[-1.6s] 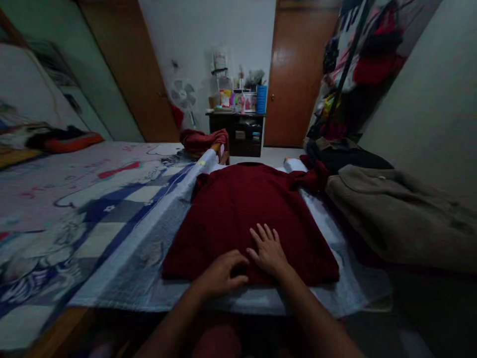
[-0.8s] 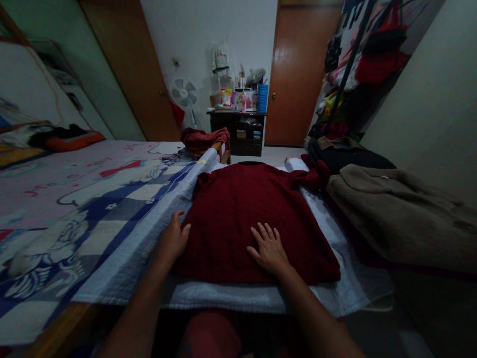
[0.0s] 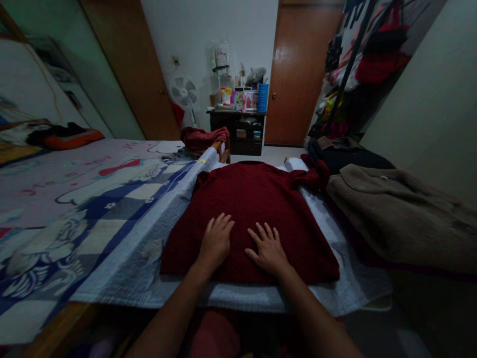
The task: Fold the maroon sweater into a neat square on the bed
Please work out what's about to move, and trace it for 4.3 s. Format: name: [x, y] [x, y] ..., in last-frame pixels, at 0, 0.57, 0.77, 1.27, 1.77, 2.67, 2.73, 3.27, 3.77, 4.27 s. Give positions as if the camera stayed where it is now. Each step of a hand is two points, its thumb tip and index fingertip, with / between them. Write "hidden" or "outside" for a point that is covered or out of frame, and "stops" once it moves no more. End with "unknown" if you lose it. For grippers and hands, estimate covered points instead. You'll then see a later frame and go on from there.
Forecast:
left hand: [226, 233]/[234, 222] [251, 250]/[251, 232] [252, 253]/[253, 233] [252, 253]/[252, 233] [252, 254]/[253, 233] [255, 220]/[255, 209] [255, 221]/[255, 209] [259, 208]/[255, 206] [261, 198]/[256, 190] [262, 197]/[257, 189]
right hand: [246, 250]/[248, 230] [255, 245]/[257, 229] [267, 246]/[270, 229] [282, 253]/[287, 236] [256, 221]/[257, 210] [261, 214]/[262, 204] [261, 212]/[262, 203] [268, 197]/[272, 191] [270, 198]/[273, 192] [292, 190]/[291, 184]

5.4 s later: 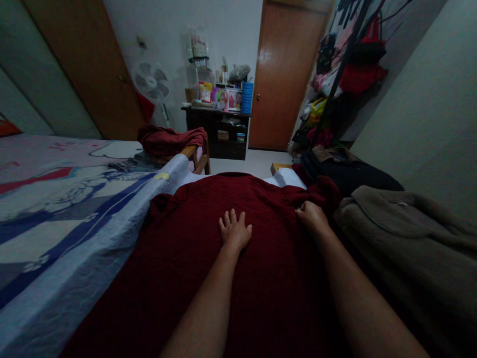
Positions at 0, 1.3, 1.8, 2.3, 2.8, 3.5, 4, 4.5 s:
maroon sweater: [230, 253] [228, 253] [227, 253] [228, 254] [227, 255] [227, 247] [227, 247] [225, 240]
left hand: [250, 226]/[243, 213] [245, 225]/[241, 213] [284, 249]/[275, 228] [283, 249]/[275, 227] unknown
right hand: [297, 210]/[300, 208] [298, 212]/[297, 212] [296, 213]/[299, 212] [301, 219]/[303, 220] [307, 233]/[309, 232] [272, 214]/[270, 212] [258, 202]/[263, 197] [270, 184]/[274, 181]

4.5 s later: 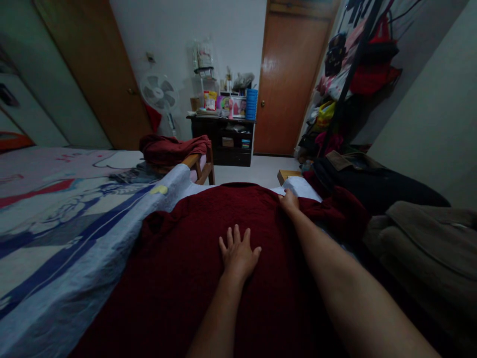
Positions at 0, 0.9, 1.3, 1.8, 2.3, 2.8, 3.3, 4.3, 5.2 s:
maroon sweater: [230, 263] [230, 264] [231, 266] [231, 268] [230, 274] [231, 280] [230, 277] [231, 275] [231, 271]
right hand: [280, 195]/[284, 192] [271, 207]/[275, 200] [297, 199]/[299, 195] [303, 198]/[304, 193] [339, 192]/[330, 190] [325, 212]/[319, 214] [317, 231]/[325, 215] [313, 213]/[318, 213] [314, 208]/[315, 206]

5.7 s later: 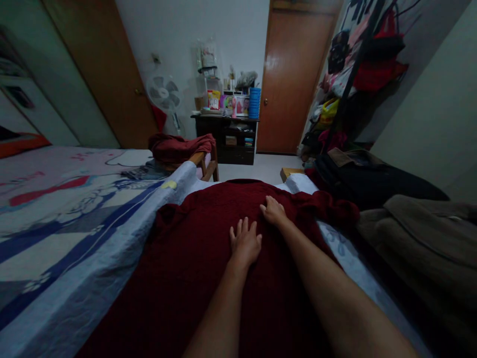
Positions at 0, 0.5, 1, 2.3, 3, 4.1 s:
left hand: [260, 236]/[255, 223] [256, 236]/[247, 220] [239, 231]/[241, 221] [243, 236]/[242, 222] [242, 235]/[241, 222] [198, 240]/[201, 226]
right hand: [262, 205]/[267, 197] [267, 207]/[274, 199] [260, 238]/[258, 225] [252, 242]/[254, 229] [255, 232]/[250, 220] [251, 233]/[249, 223]

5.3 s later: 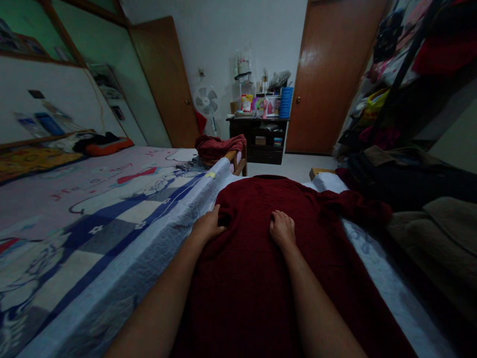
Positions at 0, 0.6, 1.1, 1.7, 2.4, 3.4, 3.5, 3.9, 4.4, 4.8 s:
left hand: [225, 226]/[220, 207] [232, 228]/[239, 209] [210, 211]/[220, 196] [196, 176]/[202, 167] [238, 212]/[243, 200] [201, 192]/[197, 181] unknown

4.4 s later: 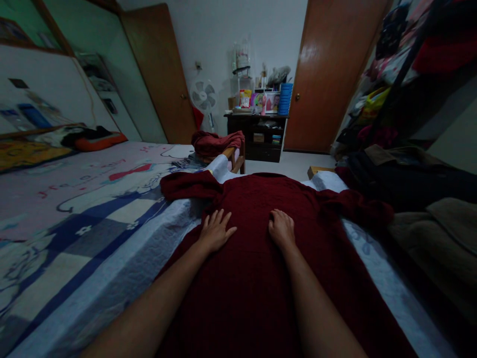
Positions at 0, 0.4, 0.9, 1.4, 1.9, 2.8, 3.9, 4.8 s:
left hand: [235, 229]/[230, 215] [228, 221]/[224, 211] [218, 217]/[217, 210] [222, 224]/[216, 212] [269, 261]/[265, 239] [242, 271]/[237, 247] [263, 316]/[263, 283] outside
right hand: [272, 221]/[271, 213] [271, 221]/[270, 212] [272, 221]/[271, 213] [272, 222]/[276, 213] [276, 224]/[280, 213] [302, 274]/[308, 257] [279, 296]/[280, 269] [285, 353]/[275, 323]

